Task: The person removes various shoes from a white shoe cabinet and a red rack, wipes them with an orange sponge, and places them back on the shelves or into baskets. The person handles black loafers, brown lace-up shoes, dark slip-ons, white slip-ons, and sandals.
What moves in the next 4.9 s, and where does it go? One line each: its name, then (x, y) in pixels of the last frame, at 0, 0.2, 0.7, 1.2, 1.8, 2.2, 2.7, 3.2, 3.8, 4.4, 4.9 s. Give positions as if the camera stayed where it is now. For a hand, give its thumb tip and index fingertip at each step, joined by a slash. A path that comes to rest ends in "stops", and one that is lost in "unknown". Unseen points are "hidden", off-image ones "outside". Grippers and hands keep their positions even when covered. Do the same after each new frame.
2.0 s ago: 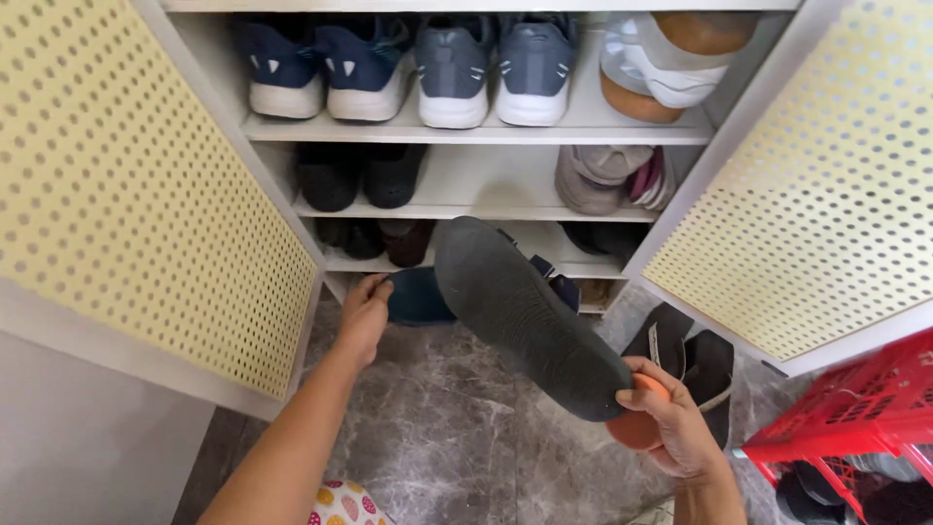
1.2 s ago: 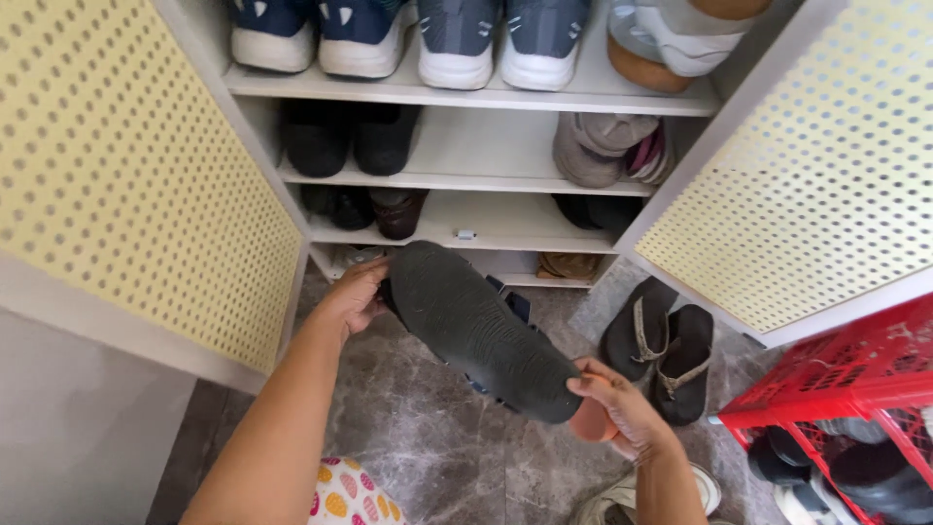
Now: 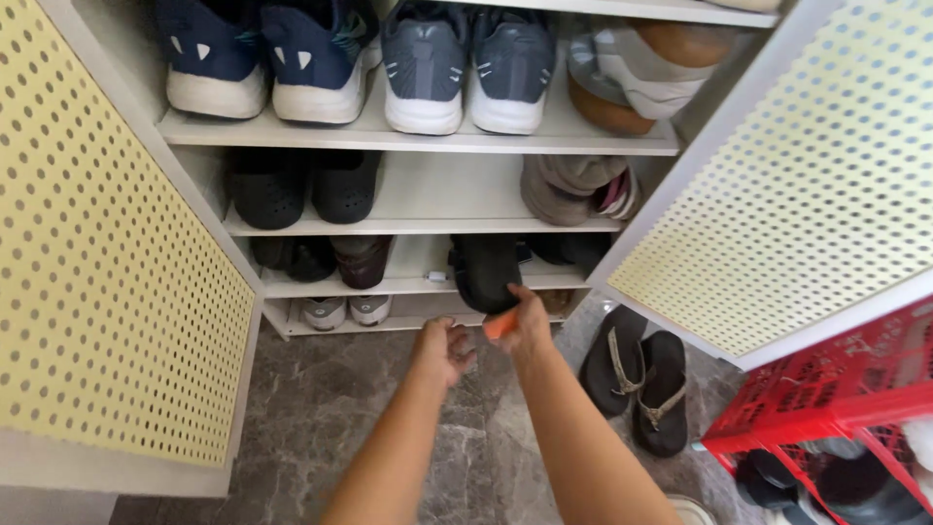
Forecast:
dark sandal with black sole: (487, 271) (492, 262) (491, 250) stops
dark sandal with blue insole and straps: (458, 271) (464, 257) (466, 249) hidden hidden hidden hidden hidden hidden hidden hidden
round orange sponge: (501, 324) (509, 305) (509, 279) (609, 412) outside outside outside outside hidden hidden hidden
left hand: (449, 318)/(454, 319) (459, 306)/(464, 302) (457, 305)/(462, 302) (493, 309)/(497, 294) (681, 510)/(686, 510) outside outside outside outside outside outside
right hand: (512, 285)/(502, 290) (516, 268)/(509, 274) (517, 239)/(515, 248) (522, 277)/(531, 273) outside outside outside outside outside outside outside

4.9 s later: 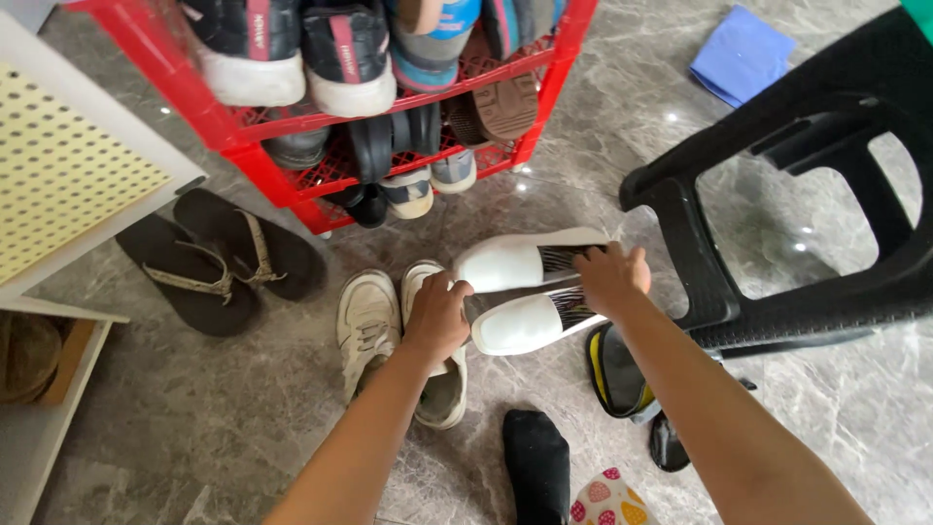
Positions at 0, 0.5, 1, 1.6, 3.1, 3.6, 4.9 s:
white slip-on shoe with striped insole: (534, 258) (526, 251) (206, 337) (78, 476) hidden hidden hidden
white slip-on shoe with striped insole: (542, 319) (537, 290) (309, 345) (161, 472) outside hidden hidden
left hand: (456, 306)/(468, 291) (384, 326)/(395, 313) (180, 353)/(212, 347) (103, 506)/(118, 505) outside unknown
right hand: (589, 289)/(577, 265) (588, 282)/(581, 271) (342, 322)/(337, 312) (181, 469)/(195, 447) outside unknown

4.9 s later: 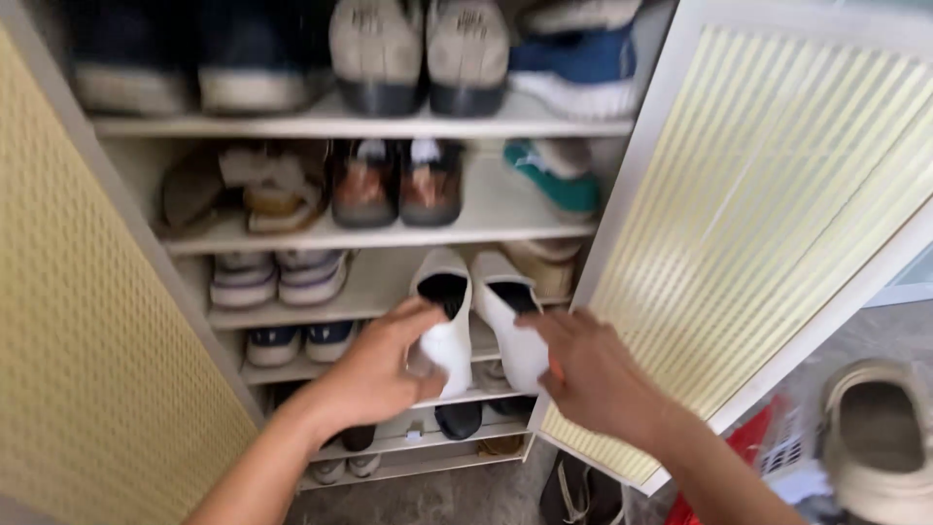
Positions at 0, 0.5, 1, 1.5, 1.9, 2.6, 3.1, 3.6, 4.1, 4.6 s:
round orange sponge: (554, 365) hidden hidden hidden hidden (616, 358) (686, 381) (732, 391) (726, 429) (777, 468)
white slip-on shoe with striped insole: (510, 318) (756, 170) outside (613, 104) (560, 121) (563, 113) (563, 113) (563, 113) (563, 113) (552, 142)
white slip-on shoe with striped insole: (442, 321) (583, 167) hidden (544, 26) (489, 26) (523, 26) (603, 5) (575, 160) (645, 193) (726, 232)
left hand: (444, 374)/(451, 332) (518, 431)/(518, 338) (557, 486)/(564, 351) (497, 388)/(501, 298) (471, 370)/(485, 307) (508, 341)/(487, 269) (438, 286)/(428, 226) (272, 188)/(360, 194) (492, 264)/(487, 250) (556, 234)/(536, 201)
right hand: (549, 371)/(521, 314) (711, 413)/(633, 319) (744, 416)/(701, 374) (602, 266)/(576, 242) (564, 221)/(539, 196) (574, 270)/(559, 286) (676, 280)/(628, 306) (715, 296)/(644, 308) (739, 324)/(694, 351) (808, 365)/(751, 381)

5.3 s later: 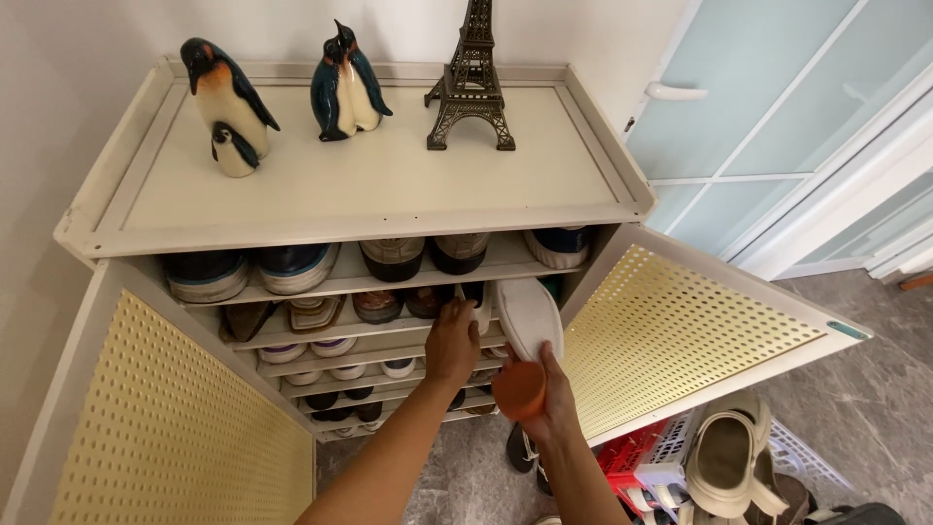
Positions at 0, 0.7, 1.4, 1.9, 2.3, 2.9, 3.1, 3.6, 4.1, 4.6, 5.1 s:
round orange sponge: (519, 389) (514, 326) (518, 320) (503, 337) (516, 362) (530, 455) (564, 478) outside outside outside outside
white slip-on shoe with striped insole: (531, 324) (505, 290) (500, 285) (493, 270) (493, 270) (493, 270) (493, 270) (493, 270) (493, 270) (493, 270) hidden
left hand: (474, 323)/(471, 301) (492, 312)/(473, 277) (499, 300)/(480, 273) (475, 336)/(463, 311) (469, 367)/(466, 353) (527, 483)/(494, 439) outside/(560, 504) outside outside outside outside
right hand: (549, 343)/(522, 343) (525, 278)/(501, 293) (515, 278)/(505, 288) (500, 303)/(501, 291) (528, 323)/(512, 327) (542, 426)/(510, 428) (573, 454)/(542, 452) outside outside outside outside

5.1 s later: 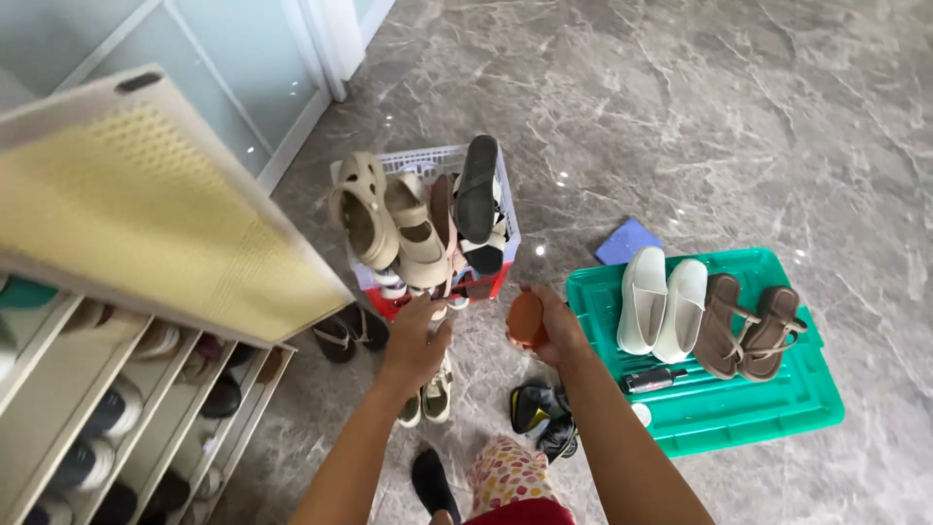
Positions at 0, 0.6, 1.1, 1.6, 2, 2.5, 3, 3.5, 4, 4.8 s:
round orange sponge: (526, 318) (511, 227) (501, 202) (503, 193) (498, 180) (480, 179) (474, 207) (466, 238) (445, 196) (413, 133)
beige clog: (364, 209) (364, 209) (364, 209) (364, 209) (364, 209) (363, 192) (360, 218) (339, 230) (354, 258) (351, 186)
beige clog: (415, 230) (415, 230) (415, 230) (415, 230) (415, 230) (415, 230) (407, 224) (448, 220) (460, 182) (398, 168)
black sandal with cream cross straps: (478, 190) (478, 190) (479, 179) (476, 172) (470, 157) (477, 156) (461, 158) stops
left hand: (449, 323)/(442, 303) (461, 225)/(446, 214) (451, 212)/(437, 204) (465, 212)/(454, 209) (494, 197)/(470, 192) (397, 189)/(377, 179) (373, 210)/(364, 215) (338, 224)/(335, 219) (357, 250)/(353, 245) (372, 195)/(365, 193)
right hand: (535, 286)/(522, 288) (500, 203)/(504, 202) (483, 182)/(490, 191) (481, 176)/(488, 192) (478, 161)/(484, 181) (465, 156)/(469, 177) (408, 229)/(415, 211) (456, 233)/(463, 222) (509, 199)/(505, 181) (417, 164)/(413, 163)

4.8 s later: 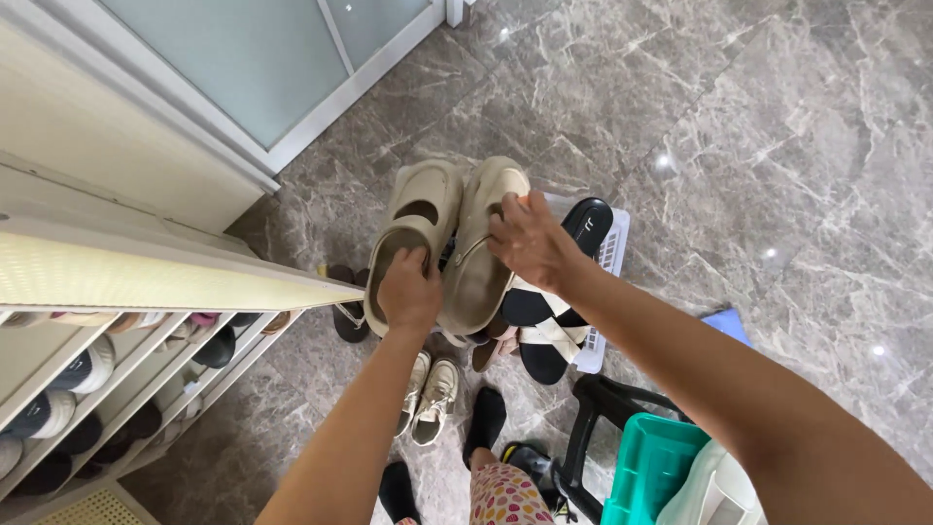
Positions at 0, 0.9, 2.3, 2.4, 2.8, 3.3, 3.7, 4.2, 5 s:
beige clog: (411, 241) (427, 258) stops
beige clog: (483, 245) (498, 266) stops
black sandal with cream cross straps: (561, 260) (567, 261) outside outside outside outside outside outside outside
left hand: (434, 263)/(426, 253) (526, 314)/(525, 301) outside outside outside outside outside outside outside
right hand: (511, 248)/(505, 243) (542, 318)/(577, 272) outside outside/(271, 521) (316, 516)/(319, 476) outside/(291, 523) outside/(235, 505) (258, 489)/(266, 456) outside

